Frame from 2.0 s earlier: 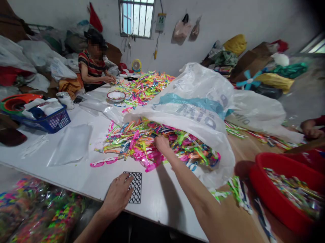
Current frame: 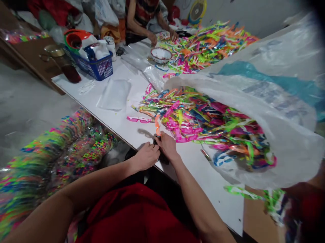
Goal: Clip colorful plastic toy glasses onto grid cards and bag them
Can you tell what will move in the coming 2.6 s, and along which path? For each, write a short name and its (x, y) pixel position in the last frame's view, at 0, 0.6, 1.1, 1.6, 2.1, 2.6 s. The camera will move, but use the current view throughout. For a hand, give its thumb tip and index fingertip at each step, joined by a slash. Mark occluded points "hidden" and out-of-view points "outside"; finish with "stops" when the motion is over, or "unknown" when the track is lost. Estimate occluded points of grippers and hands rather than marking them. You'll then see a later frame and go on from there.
black plastic grid card: (159, 150) (153, 143) (156, 141) (156, 143) (160, 138) (156, 144)
orange toy glasses: (157, 125) (141, 120) (143, 120) (145, 120) (140, 114) (139, 120)
pink toy glasses: hidden hidden (181, 135) (177, 128) (147, 123) (144, 129)
left hand: (159, 158)/(158, 153) (148, 152)/(149, 148) (152, 151)/(153, 147) (150, 141)/(146, 134) (146, 138)/(147, 134) (149, 141)/(146, 137)
right hand: (157, 137)/(158, 136) (168, 111)/(164, 110) (178, 142)/(177, 138) (163, 136)/(161, 136) (154, 133)/(152, 133) unknown

